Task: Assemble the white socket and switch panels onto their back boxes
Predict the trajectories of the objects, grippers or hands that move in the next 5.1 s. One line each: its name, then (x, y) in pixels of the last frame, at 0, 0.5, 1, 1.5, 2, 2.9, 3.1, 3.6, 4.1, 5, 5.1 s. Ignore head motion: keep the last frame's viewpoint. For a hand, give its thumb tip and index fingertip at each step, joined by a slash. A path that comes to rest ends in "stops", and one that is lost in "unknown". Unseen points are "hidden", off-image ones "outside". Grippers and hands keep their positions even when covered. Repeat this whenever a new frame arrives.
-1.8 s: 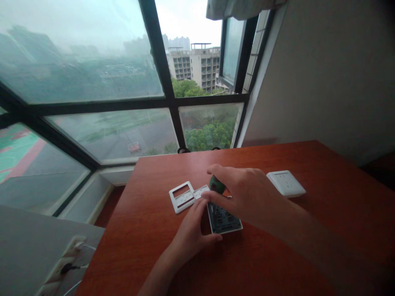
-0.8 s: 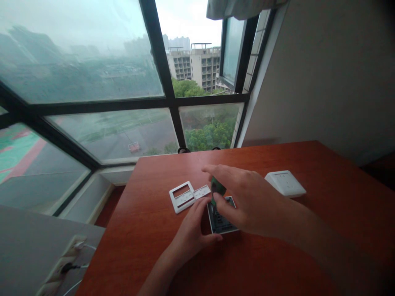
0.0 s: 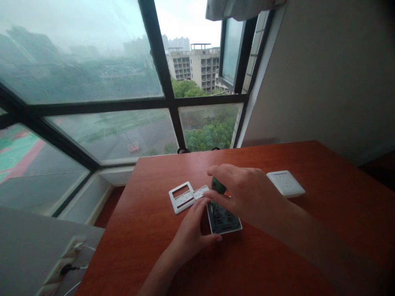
green-handled screwdriver: (218, 187) (217, 187) (217, 190) (218, 190) (219, 191) (235, 187) (240, 184) (239, 187) (236, 189) (240, 189) (240, 188)
left hand: (219, 240)/(212, 198) (219, 239)/(212, 198) (220, 240)/(213, 199) (220, 239)/(213, 199) (220, 239)/(213, 199) (218, 240)/(213, 200) (218, 239)/(212, 199) (216, 238)/(211, 200) (213, 226)/(208, 197) (199, 192)/(201, 192) (198, 191)/(202, 191)
right hand: (208, 192)/(210, 181) (211, 193)/(206, 176) (216, 197)/(204, 181) (204, 194)/(221, 188) (214, 197)/(219, 191) (233, 180)/(243, 180) (253, 170)/(255, 175) (245, 191)/(241, 191) (238, 194)/(237, 193) stops

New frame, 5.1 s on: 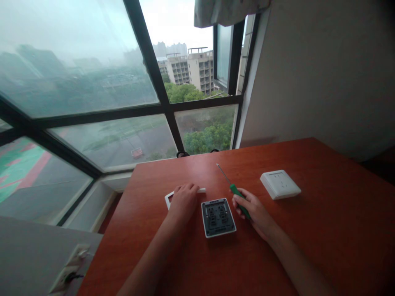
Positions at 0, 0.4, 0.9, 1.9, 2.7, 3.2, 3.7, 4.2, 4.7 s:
green-handled screwdriver: (235, 191) (241, 192) (239, 193) (222, 208) (226, 200) (222, 199) (221, 200) stops
white switch rocker: (201, 191) (201, 188) (214, 207) (214, 217) stops
left hand: (195, 194)/(199, 194) (197, 192)/(201, 189) (211, 208)/(213, 205) (210, 214)/(214, 207) (208, 214)/(208, 199) (210, 217)/(209, 202) (210, 215)/(212, 203) stops
right hand: (234, 196)/(233, 197) (235, 197)/(236, 197) (229, 199)/(229, 201) (220, 217)/(216, 213) (221, 209)/(221, 201) (218, 210)/(221, 197) (219, 208)/(221, 201) (216, 207)/(222, 205) (215, 205)/(222, 204)

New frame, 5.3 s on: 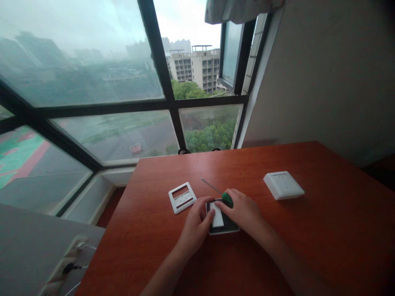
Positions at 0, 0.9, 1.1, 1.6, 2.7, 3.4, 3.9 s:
green-handled screwdriver: (223, 196) (224, 203) (224, 202) (221, 197) (225, 193) (239, 189) (230, 198)
white switch rocker: (183, 199) (183, 199) (183, 199) (184, 198) (192, 191) (231, 204) (227, 212)
left hand: (214, 210)/(214, 200) (214, 217)/(212, 199) (203, 209)/(203, 196) (184, 202)/(185, 196) (188, 195)/(188, 197) (211, 206)/(213, 204) (218, 215)/(219, 202)
right hand: (219, 202)/(226, 202) (223, 211)/(223, 199) (222, 206)/(224, 199) (219, 202)/(225, 204) (223, 196)/(225, 195) (233, 198)/(232, 198) (229, 207)/(226, 201)

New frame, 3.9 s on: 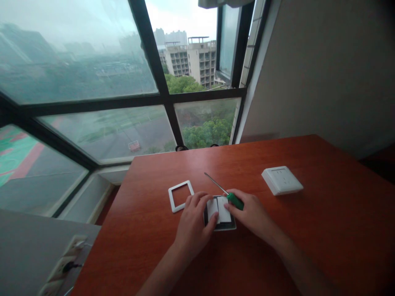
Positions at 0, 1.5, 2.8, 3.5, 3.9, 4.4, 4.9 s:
green-handled screwdriver: (228, 195) (232, 192) (230, 196) (230, 206) (229, 199) (236, 197) (236, 197)
white square switch frame: (181, 196) (181, 196) (181, 196) (181, 196) (182, 197) (182, 198) (217, 211)
left hand: (215, 213)/(216, 199) (220, 207)/(221, 198) (221, 208)/(222, 198) (212, 219)/(212, 199) (188, 203)/(185, 184) (187, 204)/(184, 184) (217, 231)/(219, 199)
right hand: (227, 204)/(224, 197) (224, 202)/(230, 202) (224, 201)/(230, 207) (223, 215)/(232, 217) (223, 207)/(232, 211) (231, 201)/(235, 210) (232, 201)/(232, 208)

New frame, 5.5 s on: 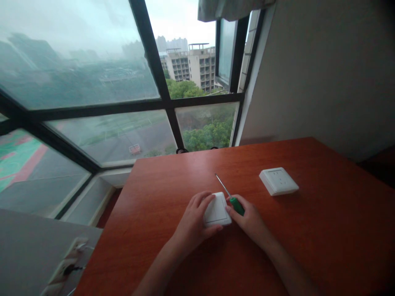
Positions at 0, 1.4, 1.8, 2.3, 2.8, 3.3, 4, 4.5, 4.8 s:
green-handled screwdriver: (231, 198) (297, 201) (295, 190) (287, 196) (275, 198) stops
white back box with dark switch mechanism: (216, 210) (254, 187) (256, 184) stops
white switch rocker: (210, 210) (250, 184) (252, 181) stops
white switch rocker: (220, 208) (259, 184) (260, 180) (257, 178) stops
white square switch frame: (215, 210) (254, 185) (256, 182) stops
left hand: (220, 228)/(217, 198) (252, 203)/(241, 178) (254, 199)/(243, 175) (247, 197)/(236, 171) (218, 214)/(221, 199) (219, 208)/(225, 198) (210, 207)/(217, 194) stops
right hand: (226, 207)/(226, 204) (297, 206)/(295, 200) (296, 195)/(294, 188) (291, 202)/(285, 195) (286, 201)/(274, 196) (229, 202)/(229, 211) (211, 196)/(210, 203) stops

